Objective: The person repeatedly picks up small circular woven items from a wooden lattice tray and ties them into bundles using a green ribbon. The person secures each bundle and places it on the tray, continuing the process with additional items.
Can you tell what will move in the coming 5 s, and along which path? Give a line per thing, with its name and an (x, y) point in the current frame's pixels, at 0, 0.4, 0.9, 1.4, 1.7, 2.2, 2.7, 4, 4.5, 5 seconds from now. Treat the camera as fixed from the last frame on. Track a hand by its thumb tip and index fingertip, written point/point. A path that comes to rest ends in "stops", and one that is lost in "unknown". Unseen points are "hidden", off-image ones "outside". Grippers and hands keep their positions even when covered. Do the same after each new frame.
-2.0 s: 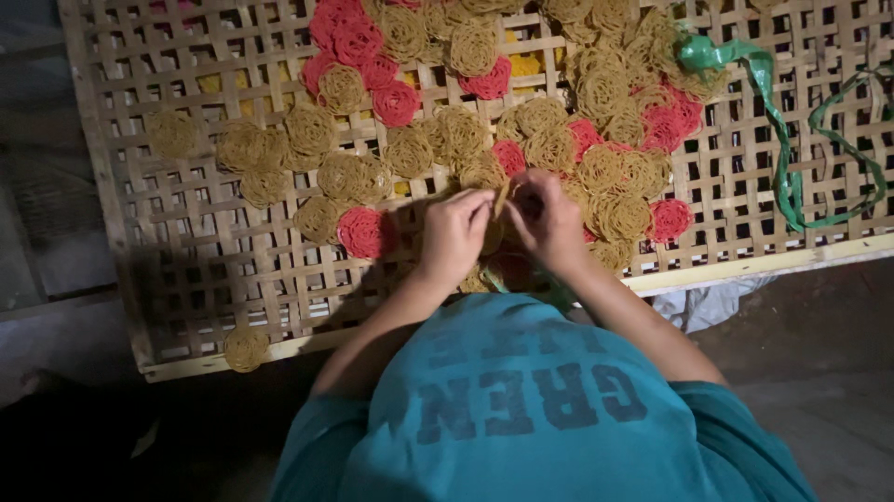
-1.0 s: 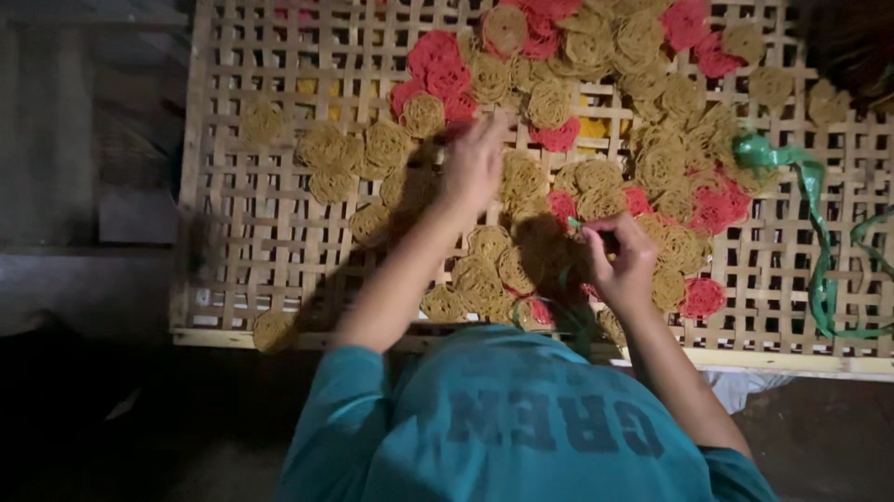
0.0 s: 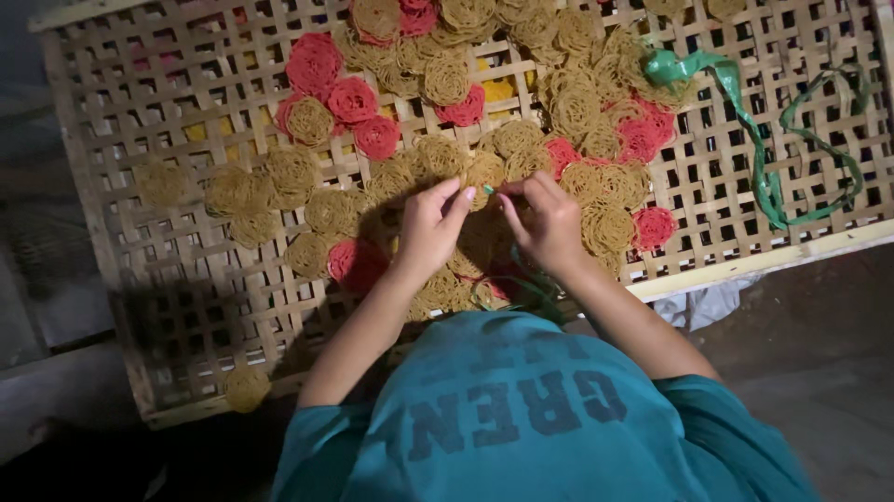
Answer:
green threading ribbon: (531, 283) (528, 282) (527, 274) (521, 277) (524, 276) (527, 285) (540, 292) (553, 280) stops
tan woven disc: (483, 176) (491, 187) (491, 202) (531, 207) (552, 212) (535, 215) hidden hidden hidden hidden
tan woven disc: hidden hidden hidden hidden hidden hidden outside (482, 185) (491, 184) (501, 187)
left hand: (472, 193)/(470, 193) (474, 202)/(482, 178) (481, 203)/(492, 184) (497, 179)/(487, 180) (538, 178)/(516, 176) (524, 160)/(500, 143) (486, 48)/outside (460, 173)/(494, 145) (477, 182)/(500, 149) (491, 186)/(512, 169)
right hand: (502, 196)/(505, 191) (504, 203)/(507, 195) (504, 204)/(510, 198) (550, 209)/(535, 188) (562, 215)/(554, 183) (540, 181)/(545, 174) (537, 178)/(539, 175) (501, 200)/(507, 193) (500, 200)/(507, 189) (510, 191)/(527, 171)

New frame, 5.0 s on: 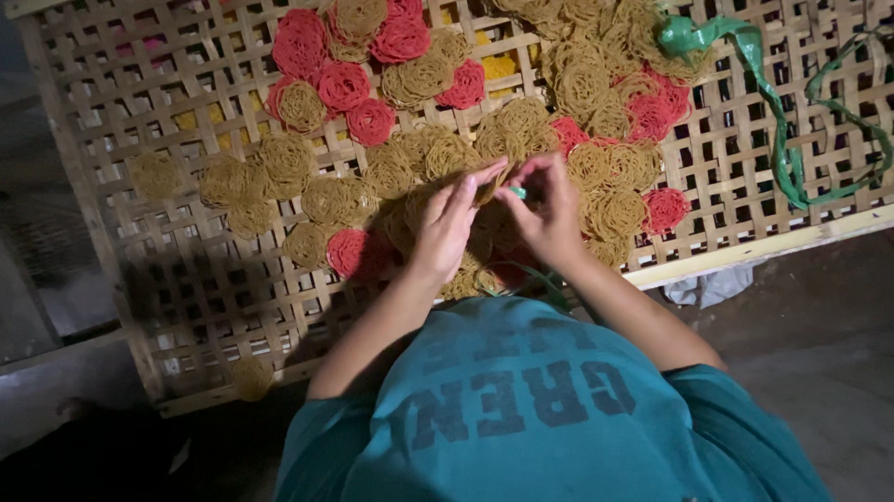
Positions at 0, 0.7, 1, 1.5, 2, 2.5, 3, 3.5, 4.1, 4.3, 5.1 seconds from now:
green threading ribbon: (542, 282) (533, 265) (530, 279) (532, 280) (533, 276) (531, 276) (531, 276) (532, 274) (539, 276) (542, 273) (517, 279)
tan woven disc: (489, 185) (545, 188) (538, 195) hidden hidden hidden hidden hidden hidden hidden hidden
tan woven disc: hidden hidden hidden (443, 160) (481, 169) (495, 184) (486, 170) (496, 171) (517, 197) (530, 197) (556, 203)
left hand: (478, 185)/(500, 166) (540, 150)/(547, 132) (535, 140)/(543, 110) (452, 175)/(460, 147) (475, 193)/(479, 175) (480, 190)/(483, 174) (463, 184)/(472, 204) (494, 193)/(494, 194) (503, 195)/(507, 184) (513, 200)/(516, 186) (533, 171)/(533, 168)
right hand: (497, 189)/(515, 169) (586, 183)/(576, 164) (550, 155)/(553, 142) (530, 183)/(520, 173) (509, 186)/(510, 179) (509, 185)/(508, 161) (513, 196)/(514, 182) (506, 195)/(508, 182) (531, 193)/(535, 172) (538, 196)/(547, 171) (559, 199)/(560, 170)

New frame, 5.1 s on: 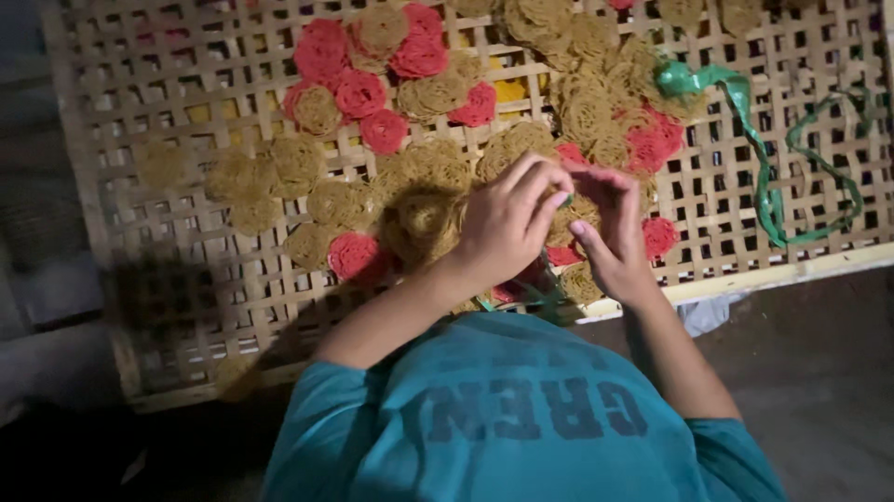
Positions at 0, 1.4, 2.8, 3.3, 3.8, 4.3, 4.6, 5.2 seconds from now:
green threading ribbon: (534, 290) (540, 292) (543, 290) (544, 289) (548, 292) (550, 299) (540, 290) (543, 280)
tan woven disc: hidden (473, 194) (456, 194) (461, 190) (483, 190) (502, 208) (530, 217) (527, 218)
left hand: (559, 188)/(560, 186) (471, 203)/(464, 181) (445, 206)/(444, 173) (454, 194)/(456, 166) (468, 188)/(462, 158) (489, 210)/(498, 191) (507, 207)/(511, 197) (519, 190)/(508, 178)
right hand: (576, 220)/(580, 192) (536, 208)/(531, 202) (525, 216)/(523, 208) (519, 217)/(518, 207) (520, 210)/(524, 201) (516, 211)/(517, 193) (540, 221)/(542, 201) (532, 199)/(534, 194)

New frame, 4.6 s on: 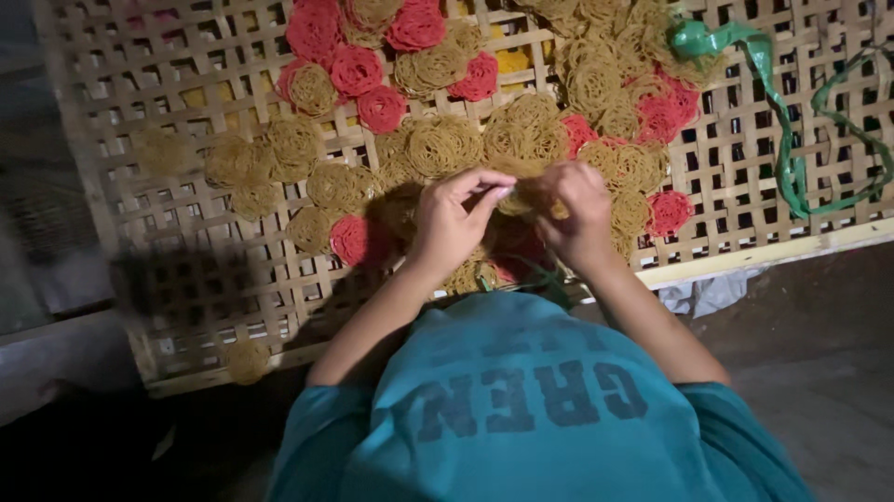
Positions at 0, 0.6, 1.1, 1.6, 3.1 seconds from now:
tan woven disc: hidden hidden (413, 158) (466, 185) (501, 182)
left hand: (502, 190)/(506, 180) (513, 172)/(502, 159) (434, 166)/(441, 132) (448, 189)/(470, 170) (482, 196)/(490, 175)
right hand: (537, 203)/(538, 182) (527, 181)/(529, 176) (523, 185)/(519, 178) (504, 196)/(503, 187) (509, 189)/(513, 173)

